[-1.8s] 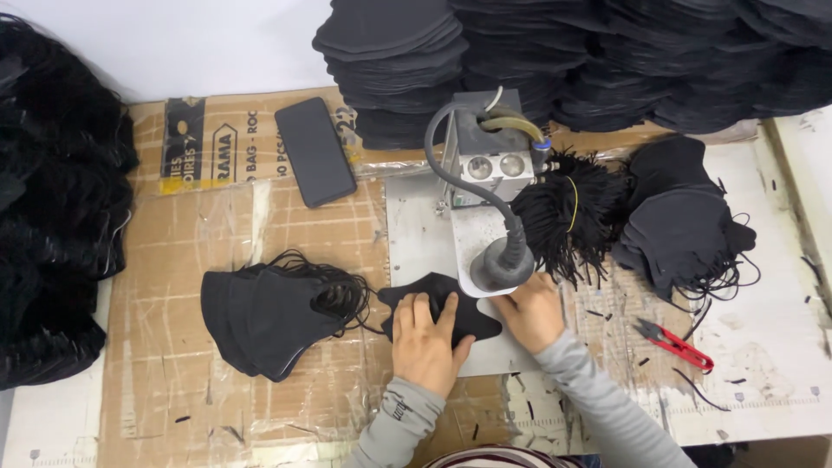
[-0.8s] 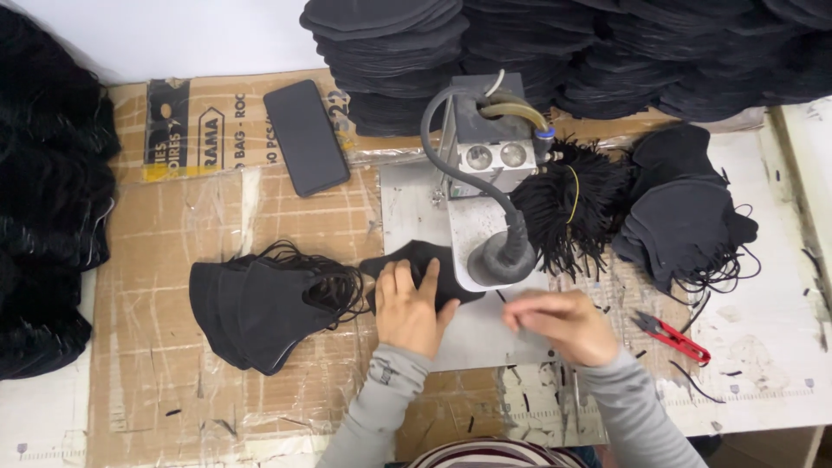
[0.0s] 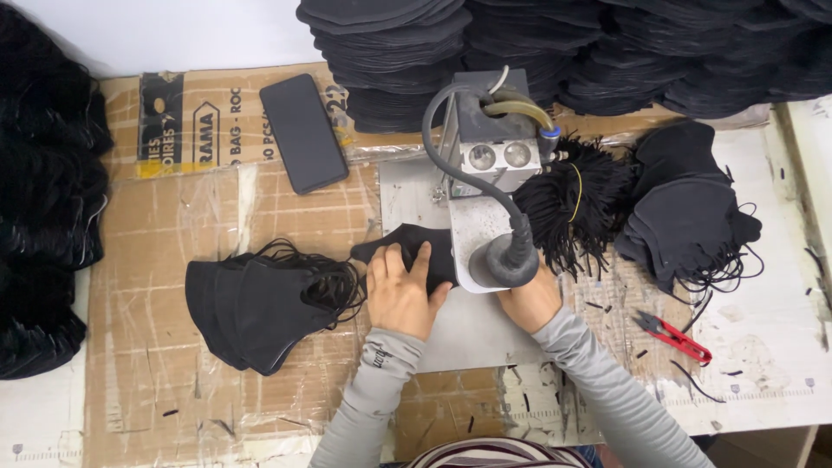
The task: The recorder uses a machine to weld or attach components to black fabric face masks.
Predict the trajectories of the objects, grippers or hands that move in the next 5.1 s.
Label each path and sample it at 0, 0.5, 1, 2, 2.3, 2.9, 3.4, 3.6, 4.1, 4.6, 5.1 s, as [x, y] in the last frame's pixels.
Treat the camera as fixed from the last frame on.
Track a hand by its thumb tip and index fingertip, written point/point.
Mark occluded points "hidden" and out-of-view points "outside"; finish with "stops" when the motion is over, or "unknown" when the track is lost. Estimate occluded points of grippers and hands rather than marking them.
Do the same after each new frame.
black fabric face mask: [416, 257] [416, 258] [283, 269] [266, 293] stops
black fabric face mask: [688, 224] [688, 224] [713, 210] [543, 339] [476, 314] [436, 283] [429, 278] [430, 277] [419, 245] [417, 241] [419, 257]
left hand: [447, 287]/[426, 243] [444, 291]/[423, 245] [284, 297]/[252, 264] [480, 352]/[484, 344] [447, 350]/[451, 331] [471, 315]/[462, 271] [468, 310]/[454, 266] [468, 308]/[453, 264] [461, 276]/[445, 232] [455, 273]/[439, 230] [429, 278]/[425, 241]
right hand: [500, 279]/[494, 260] [598, 249]/[615, 233] [674, 238]/[685, 231] [569, 360]/[575, 356] [537, 241]/[534, 232] [497, 275]/[497, 261] [483, 267]/[485, 253] [487, 269]/[489, 255] [500, 275]/[501, 259] [497, 268]/[495, 250] [513, 271]/[514, 256]

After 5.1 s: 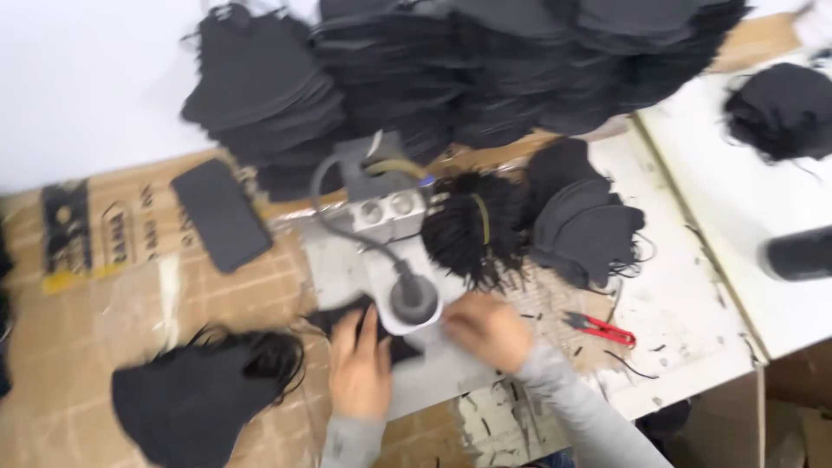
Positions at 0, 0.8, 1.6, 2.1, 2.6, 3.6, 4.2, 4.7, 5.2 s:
black fabric face mask: [364, 331] [202, 412] [202, 412] [202, 412] [202, 412] [202, 412] [202, 412] hidden hidden
black fabric face mask: [602, 241] hidden [389, 355] [382, 344] [377, 341] [365, 317] [358, 317] [207, 380] [209, 400]
black fabric face mask: hidden [595, 238] [595, 238] [595, 238] [595, 238] [595, 238] [595, 238] [589, 220] [597, 229]
left hand: [382, 347]/[371, 312] [433, 418]/[413, 383] [410, 372]/[402, 337] [422, 365]/[400, 324] [421, 363]/[396, 321] [407, 337]/[378, 297] [399, 339]/[370, 301] [220, 409]/[187, 382] [210, 420]/[150, 410]
right hand: [462, 320]/[460, 306] [538, 364]/[535, 347] [471, 275]/[471, 267] [434, 320]/[430, 302] [438, 318]/[437, 304] [443, 321]/[441, 305] [487, 304]/[485, 282] [573, 254]/[587, 226] [576, 255]/[589, 237]

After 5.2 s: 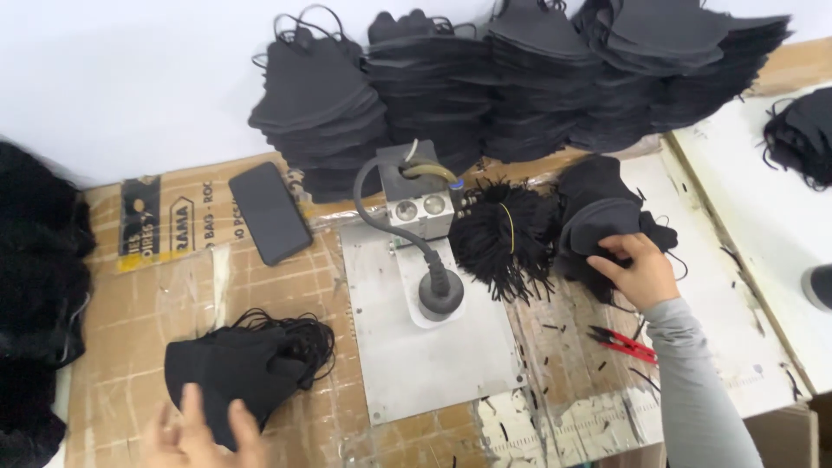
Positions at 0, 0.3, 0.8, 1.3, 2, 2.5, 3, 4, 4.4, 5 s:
black fabric face mask: [614, 237] [545, 283] [421, 364] [400, 347] [398, 345] [396, 343] [395, 344] [375, 315] stops
left hand: [236, 407]/[183, 393] [409, 400]/[397, 374] [416, 404]/[417, 390] [423, 366]/[416, 329] [431, 369]/[419, 331] [429, 368]/[416, 330] [429, 369]/[415, 331] [418, 337]/[397, 302] [415, 336]/[398, 300] [411, 336]/[394, 300]
right hand: [593, 263]/[607, 246] [584, 299]/[584, 293] [476, 282]/[474, 275] [479, 294]/[477, 285] [449, 322]/[448, 311] [454, 322]/[451, 308] [453, 323]/[452, 307] [459, 338]/[450, 326] [455, 336]/[454, 326] [448, 325]/[447, 309]

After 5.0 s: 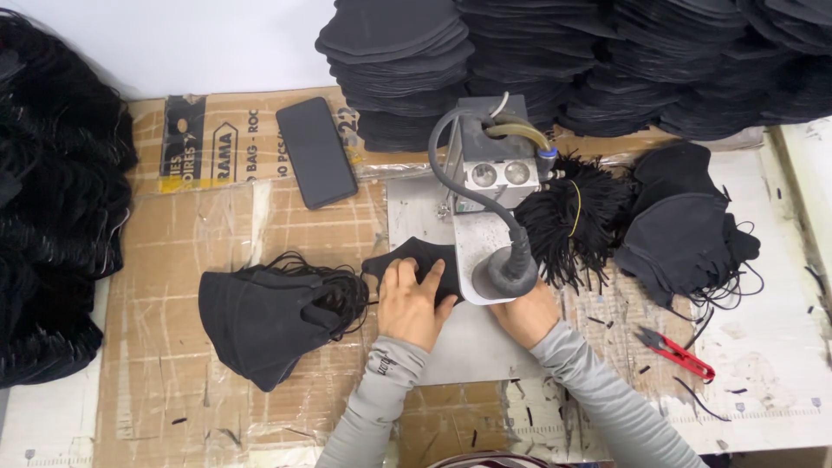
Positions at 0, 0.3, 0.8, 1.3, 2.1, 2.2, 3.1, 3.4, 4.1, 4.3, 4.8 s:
black fabric face mask: [422, 270] [419, 270] [419, 298] [277, 320] stops
black fabric face mask: [684, 242] [684, 242] [661, 221] [686, 234] [667, 282] [559, 331] [475, 346] [447, 307] [440, 296] [441, 296] [431, 278]
left hand: [452, 300]/[440, 260] [452, 300]/[439, 259] [394, 308]/[403, 278] [286, 332]/[253, 315] [527, 443]/[513, 384] [547, 424]/[530, 358] [465, 371]/[460, 338] [469, 326]/[463, 290] [469, 327]/[457, 283] [468, 326]/[456, 282] [458, 307]/[445, 264]
right hand: [488, 295]/[490, 278] [487, 292]/[487, 277] [633, 259]/[665, 233] [645, 269]/[675, 241] [648, 320]/[650, 321] [574, 369]/[577, 360] [527, 243]/[522, 233] [538, 268]/[537, 260] [489, 288]/[489, 270] [490, 290]/[489, 276] [507, 313]/[501, 299]

